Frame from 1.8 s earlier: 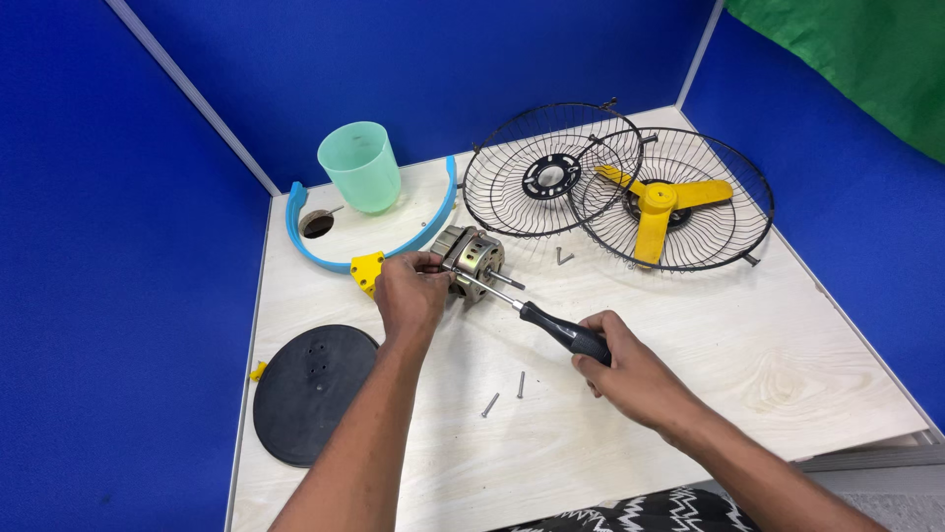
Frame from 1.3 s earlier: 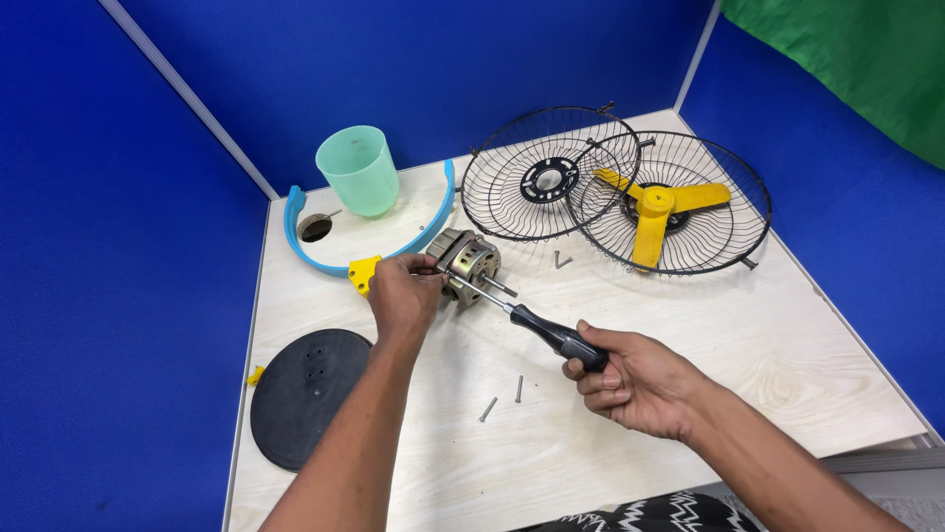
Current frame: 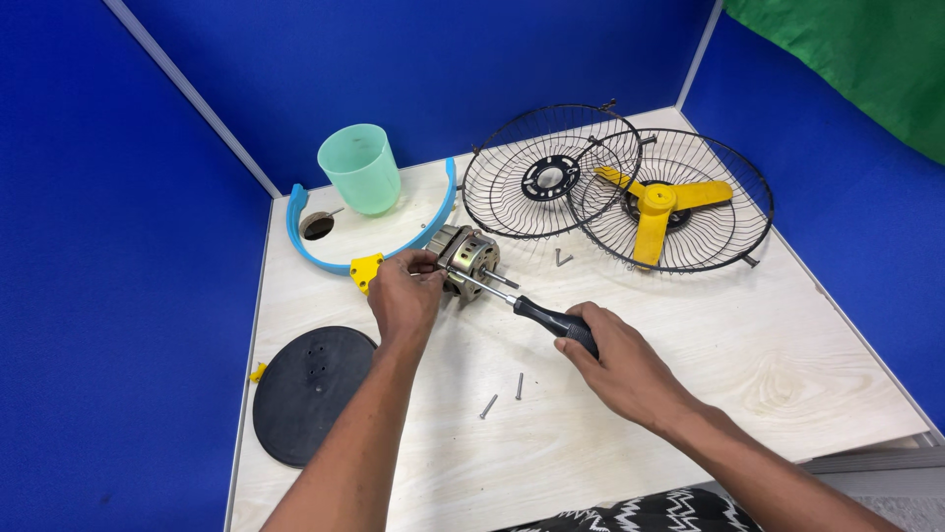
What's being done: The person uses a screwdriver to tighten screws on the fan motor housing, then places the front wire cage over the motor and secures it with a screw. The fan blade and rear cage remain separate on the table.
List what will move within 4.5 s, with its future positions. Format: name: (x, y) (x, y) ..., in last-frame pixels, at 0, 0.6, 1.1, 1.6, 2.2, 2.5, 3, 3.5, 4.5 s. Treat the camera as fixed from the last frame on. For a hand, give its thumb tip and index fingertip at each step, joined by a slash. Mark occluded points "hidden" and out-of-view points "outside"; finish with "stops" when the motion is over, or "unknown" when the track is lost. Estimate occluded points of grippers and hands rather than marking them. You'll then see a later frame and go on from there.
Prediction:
black-handled screwdriver: (532, 310) (526, 313) (539, 314) (536, 314) (533, 300) (540, 295) (549, 312) (539, 304) (568, 299)
metal fan motor: (462, 262) (461, 262) (465, 261) (462, 259) (462, 261) (460, 268) (451, 260) (447, 280) (454, 290)
left hand: (441, 273)/(432, 261) (440, 280)/(431, 259) (442, 284)/(437, 259) (460, 299)/(440, 261) (468, 292)/(437, 273) (444, 287)/(415, 256) (446, 304)/(447, 219) (440, 294)/(447, 247) (461, 276)/(447, 255)
right hand: (555, 337)/(564, 328) (551, 335)/(558, 351) (567, 340)/(572, 355) (561, 352)/(562, 352) (550, 337)/(558, 344) (551, 336)/(560, 341) (555, 360)/(564, 366) (547, 351)/(560, 358) (580, 339)/(589, 349)

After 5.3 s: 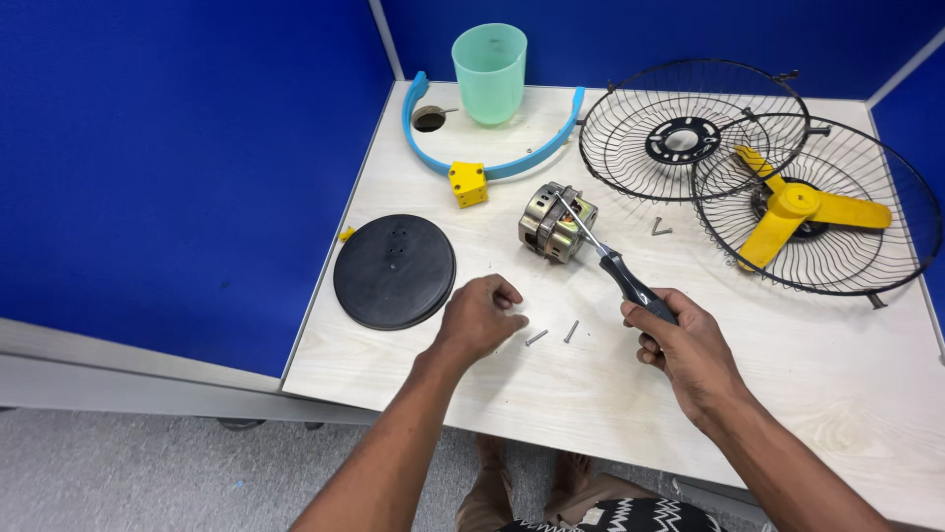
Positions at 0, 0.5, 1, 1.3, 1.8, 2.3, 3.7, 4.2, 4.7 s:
black-handled screwdriver: (616, 267) (633, 268) (665, 284) (623, 266) (618, 252) (587, 232) (589, 245) (583, 241) (586, 233)
long metal screw: (536, 337) (535, 317) (523, 292) (574, 295) (574, 272) hidden hidden hidden hidden
left hand: (528, 325)/(516, 306) (529, 321)/(524, 321) (530, 295)/(533, 295) (567, 295)/(569, 294) (559, 267)/(572, 266) (517, 243)/(518, 224) (521, 234)/(521, 203) (502, 164)/(506, 153) (514, 157)/(515, 144)
right hand: (622, 312)/(627, 312) (642, 310)/(645, 314) (647, 311)/(637, 312) (576, 299)/(587, 291) (568, 279)/(575, 279) (555, 256)/(564, 262) (554, 252)/(554, 243) stops

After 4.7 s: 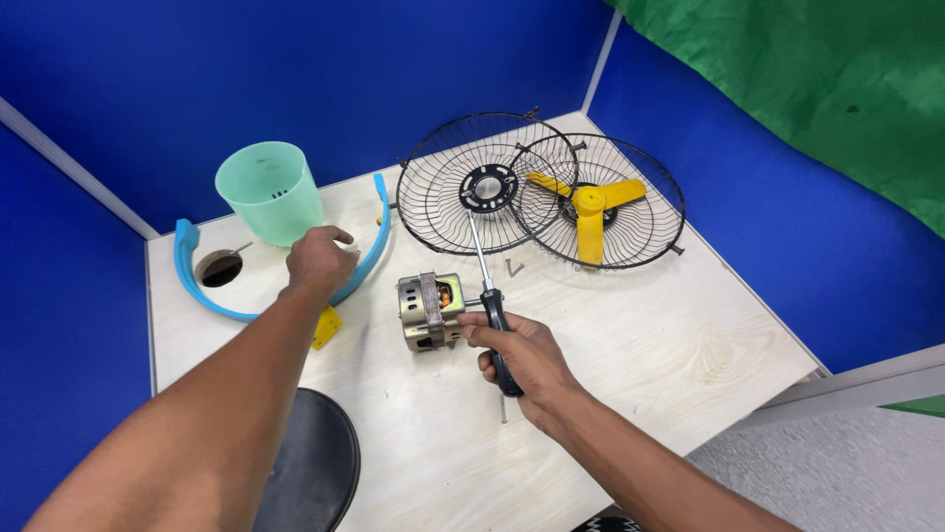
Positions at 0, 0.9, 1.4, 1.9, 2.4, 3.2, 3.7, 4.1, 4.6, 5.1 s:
black-handled screwdriver: (492, 304) (498, 303) (481, 308) (474, 311) (476, 309) (474, 312) (515, 305) (551, 333) stops
left hand: (357, 257)/(350, 244) (344, 272)/(346, 274) (416, 326)/(412, 330) stops
right hand: (468, 335)/(459, 327) (473, 334)/(466, 329) (465, 342)/(454, 330) (459, 346)/(448, 332) (461, 345)/(452, 330) (457, 350)/(449, 335) (520, 342)/(523, 317) (581, 358)/(571, 339) (572, 359)/(561, 340) (568, 357)/(567, 315)

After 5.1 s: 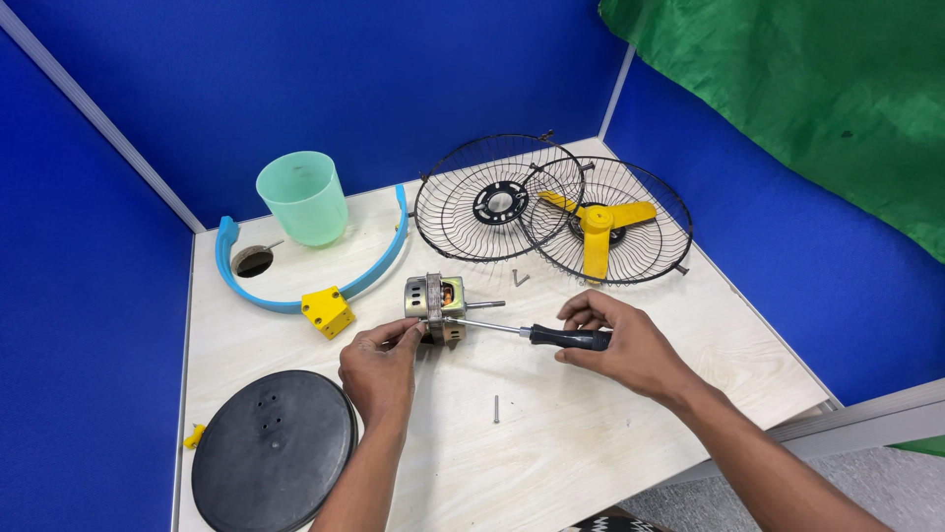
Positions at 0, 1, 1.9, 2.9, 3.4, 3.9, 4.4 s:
black-handled screwdriver: (540, 334) (532, 318) (528, 354) (528, 352) (516, 363) (502, 377) (511, 363)
left hand: (419, 329)/(412, 323) (407, 324)/(400, 318) (408, 324)/(402, 316) (407, 317)/(402, 316) (403, 313)/(397, 311) stops
right hand: (557, 362)/(559, 322) (584, 301)/(583, 323) (586, 368)/(584, 376) (579, 377)/(581, 375) (559, 406)/(567, 393) (548, 388)/(537, 412) (562, 388)/(562, 396)

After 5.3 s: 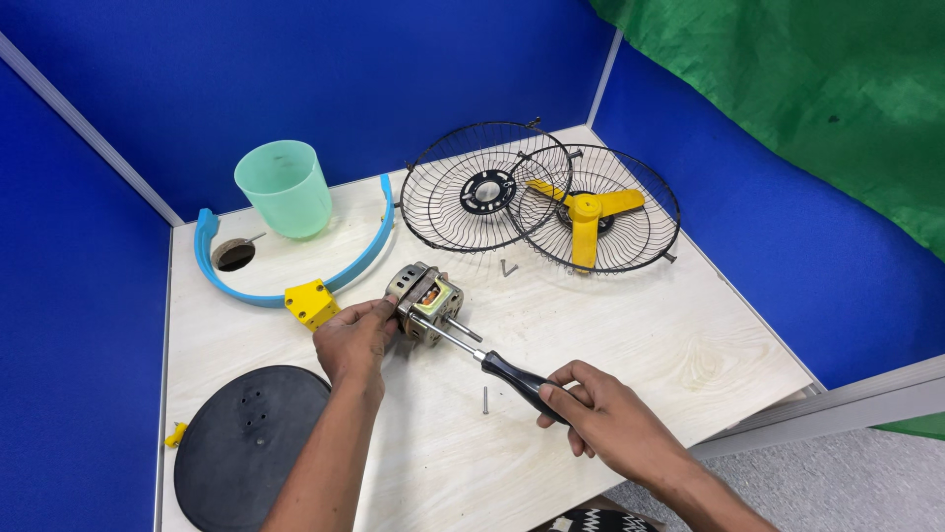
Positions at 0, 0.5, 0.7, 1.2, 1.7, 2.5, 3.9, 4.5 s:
right hand: (541, 392)/(551, 404) (556, 380)/(558, 410) (537, 413)/(552, 410) (544, 402)/(560, 396) (539, 391)/(551, 388) (546, 435)/(562, 402) (546, 384)/(532, 414) (547, 382)/(540, 411)

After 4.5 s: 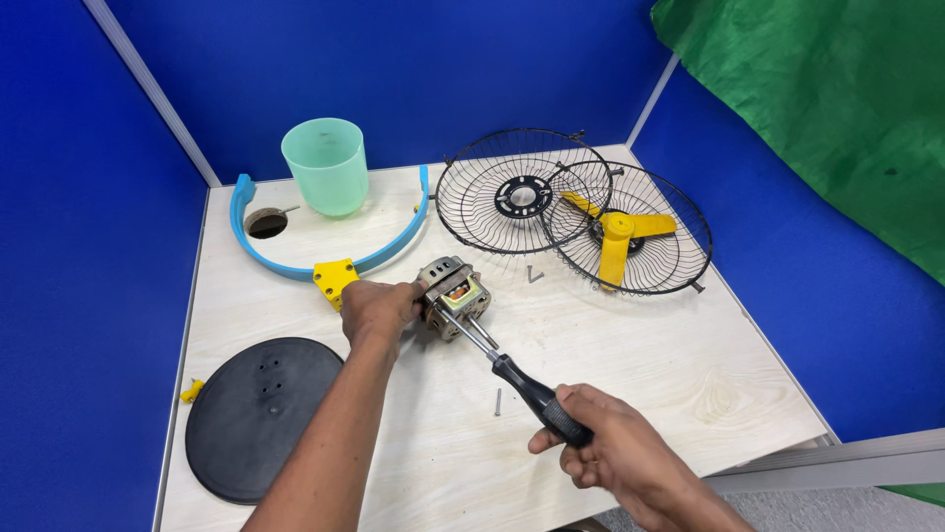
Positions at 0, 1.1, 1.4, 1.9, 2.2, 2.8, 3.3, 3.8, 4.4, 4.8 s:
right hand: (566, 389)/(554, 416) (581, 389)/(561, 406) (556, 427)/(571, 418) (547, 440)/(563, 417) (573, 390)/(548, 415) (577, 380)/(558, 413) (582, 380)/(563, 410) (558, 405)/(567, 419) (552, 411)/(570, 408) (551, 429)/(568, 420)

